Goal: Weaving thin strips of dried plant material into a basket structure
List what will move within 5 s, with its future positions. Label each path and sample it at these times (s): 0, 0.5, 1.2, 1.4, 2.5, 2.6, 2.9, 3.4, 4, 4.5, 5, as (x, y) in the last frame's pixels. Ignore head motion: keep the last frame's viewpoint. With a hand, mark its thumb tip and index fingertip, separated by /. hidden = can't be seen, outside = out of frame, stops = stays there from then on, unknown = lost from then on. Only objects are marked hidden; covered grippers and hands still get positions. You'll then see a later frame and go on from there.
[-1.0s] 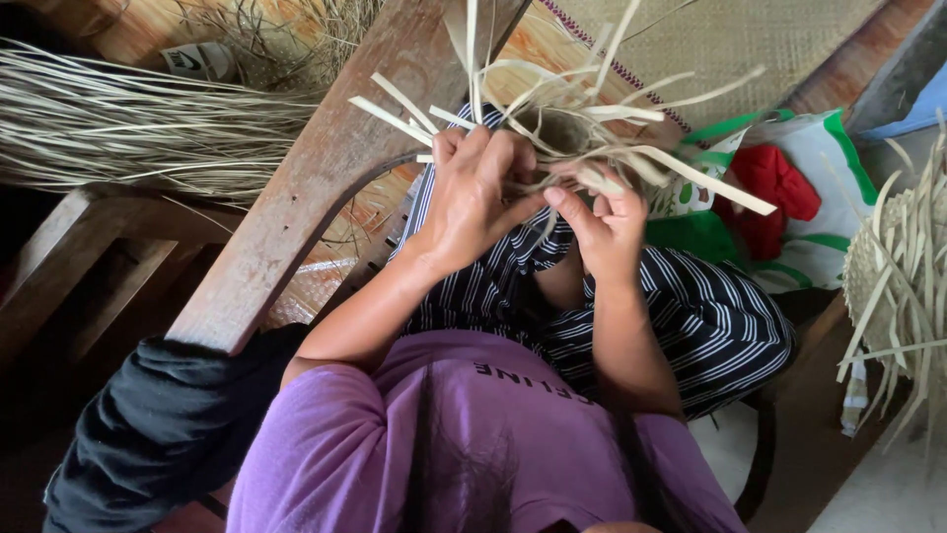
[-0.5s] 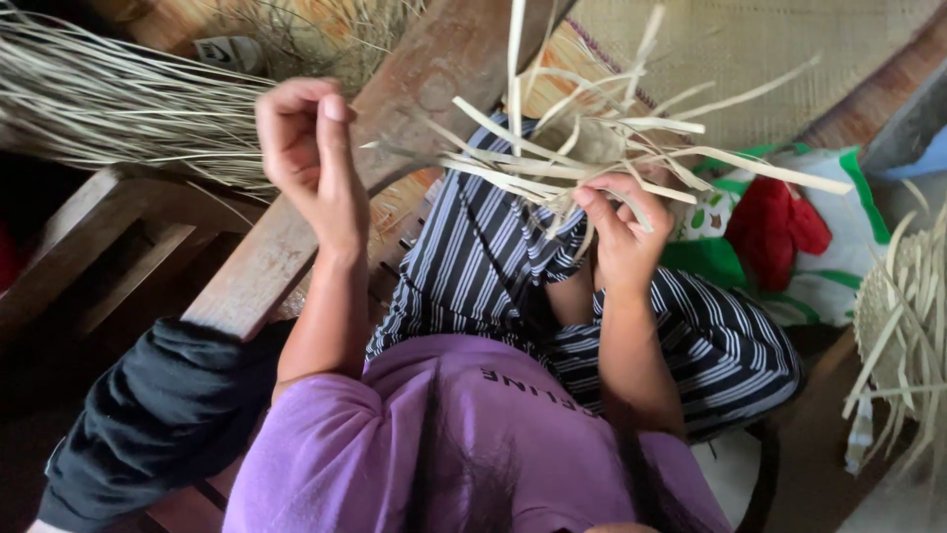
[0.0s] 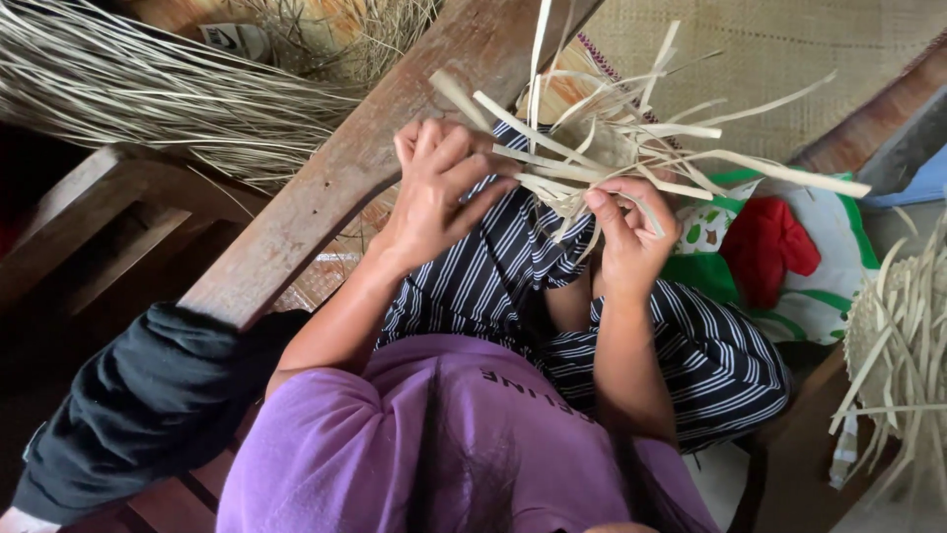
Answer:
partly woven straw basket: (595, 152) (600, 152) (592, 153) (596, 154) (604, 133) (604, 129) (601, 122) (590, 115) (583, 107) (574, 110) (562, 114)
left hand: (514, 187)/(515, 174) (493, 239)/(505, 235) (521, 183)/(525, 178) (526, 193)/(532, 195) (566, 191)/(568, 185) (572, 172)/(571, 166) (566, 160)/(563, 160) (540, 168)/(560, 155) (524, 167)/(553, 145) (518, 181)/(544, 158) (493, 120)/(498, 89)
right hand: (587, 188)/(598, 189) (586, 184)/(599, 186) (577, 190)/(589, 187) (580, 195)/(592, 195) (616, 125)/(622, 146) (620, 120)/(628, 141) (617, 111)/(623, 131) (611, 99)/(623, 125) (600, 94)/(615, 116) (586, 99)/(603, 120) (571, 107)/(592, 126)

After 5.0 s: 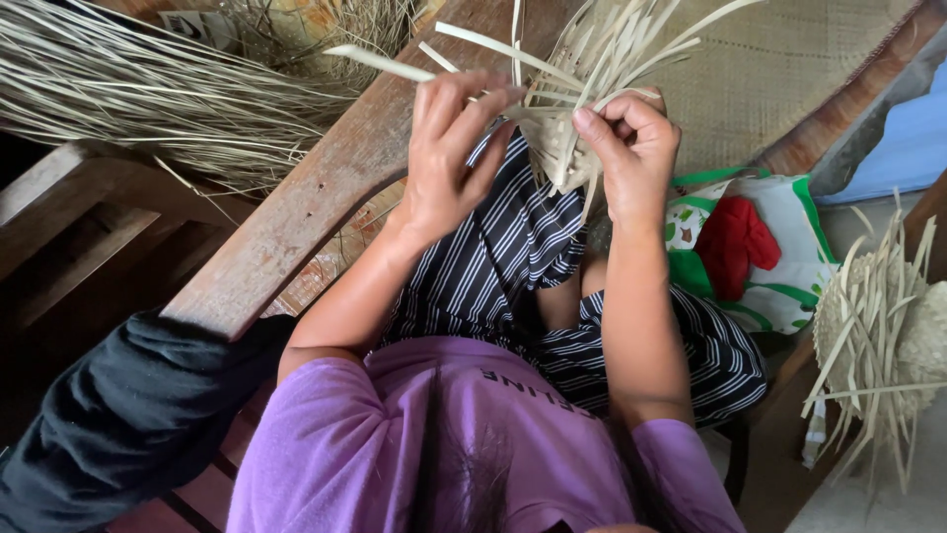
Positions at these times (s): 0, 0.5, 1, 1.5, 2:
partly woven straw basket: (573, 118) (568, 125) (572, 125) (572, 130) (564, 137)
left hand: (508, 123)/(516, 92) (539, 178)/(537, 177) (483, 155)/(490, 150) (558, 150)/(553, 144) (559, 153)/(536, 168)
right hand: (577, 111)/(598, 130) (572, 115)/(594, 134) (558, 128)/(577, 135) (555, 145)/(564, 140) (562, 149)/(570, 139)

